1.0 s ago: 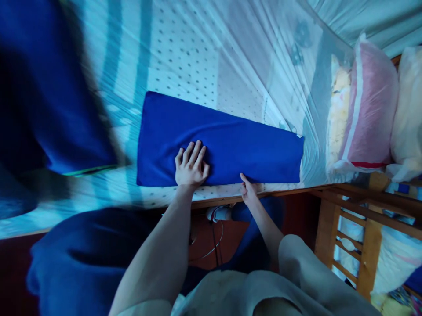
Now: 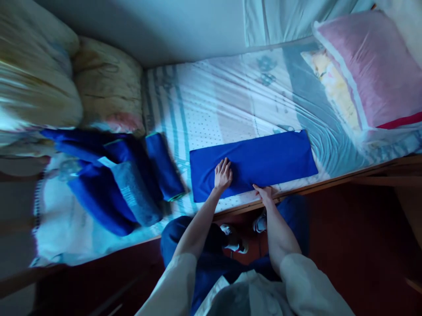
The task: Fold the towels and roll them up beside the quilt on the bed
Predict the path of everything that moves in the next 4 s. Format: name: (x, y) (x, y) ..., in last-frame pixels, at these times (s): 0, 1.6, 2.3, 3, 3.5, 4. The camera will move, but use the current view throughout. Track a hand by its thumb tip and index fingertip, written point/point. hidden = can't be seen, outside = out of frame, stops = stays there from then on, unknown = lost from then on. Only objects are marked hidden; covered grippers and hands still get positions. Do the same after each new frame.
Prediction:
blue towel: (253, 163) (247, 181) (240, 251) (196, 282) (212, 279) (196, 187)
left hand: (231, 170)/(232, 162) (231, 151)/(232, 146) (166, 232)/(181, 200) outside/(77, 240) (96, 279)/(125, 237) (96, 179)/(122, 159)
right hand: (252, 184)/(257, 191) (258, 208)/(267, 213) (304, 252)/(298, 231) (295, 285)/(290, 223) (287, 266)/(283, 228) (245, 155)/(245, 142)

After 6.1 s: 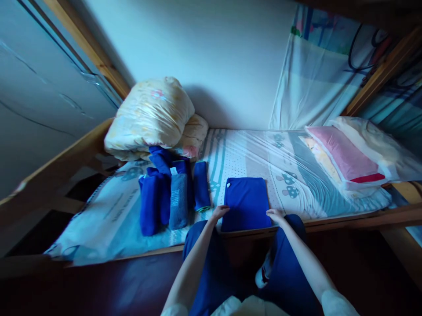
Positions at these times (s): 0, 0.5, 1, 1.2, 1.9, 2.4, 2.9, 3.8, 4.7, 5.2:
left hand: (231, 208)/(230, 208) (231, 192)/(230, 191) (228, 183)/(228, 181) (228, 181)/(227, 180) (225, 179)/(226, 177) (227, 179)/(226, 178) (234, 184)/(228, 177) (235, 213)/(231, 204) (224, 225)/(223, 225) (221, 226)/(219, 226)
right hand: (266, 213)/(264, 213) (262, 196)/(261, 192) (261, 185)/(260, 182) (261, 184)/(260, 181) (260, 181)/(259, 177) (260, 179)/(261, 176) (252, 184)/(255, 176) (253, 206)/(253, 198) (269, 222)/(268, 222) (271, 222)/(270, 221)

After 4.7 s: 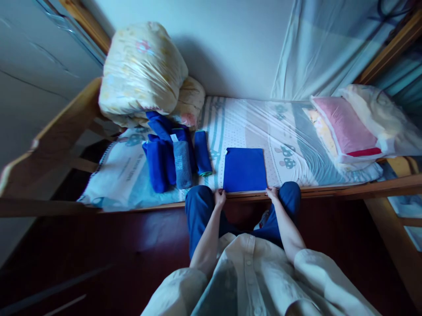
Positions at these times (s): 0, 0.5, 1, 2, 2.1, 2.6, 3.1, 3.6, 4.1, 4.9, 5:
left hand: (225, 188)/(224, 189) (223, 189)/(221, 189) (224, 194)/(224, 193) (224, 187)/(224, 186) (223, 186)/(223, 185) (224, 187)/(224, 187) (225, 187)/(224, 188) (225, 186)/(223, 187) (230, 195)/(233, 186) (227, 192)/(232, 187) (227, 193)/(232, 189)
right hand: (266, 188)/(265, 188) (267, 188)/(266, 188) (268, 190)/(265, 190) (265, 182)/(264, 181) (266, 182)/(265, 181) (265, 183)/(264, 182) (264, 183)/(264, 183) (266, 182)/(266, 182) (258, 191)/(256, 184) (264, 186)/(260, 185) (265, 188)/(261, 187)

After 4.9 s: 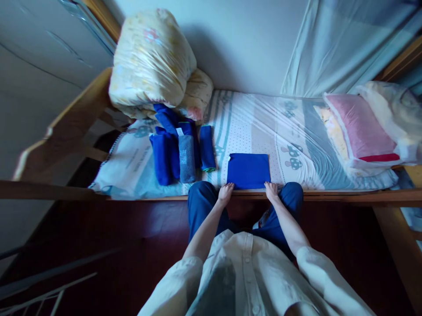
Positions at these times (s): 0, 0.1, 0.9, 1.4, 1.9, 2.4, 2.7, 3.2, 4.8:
left hand: (229, 189)/(235, 185) (229, 190)/(235, 186) (227, 184)/(228, 181) (226, 181)/(226, 181) unknown

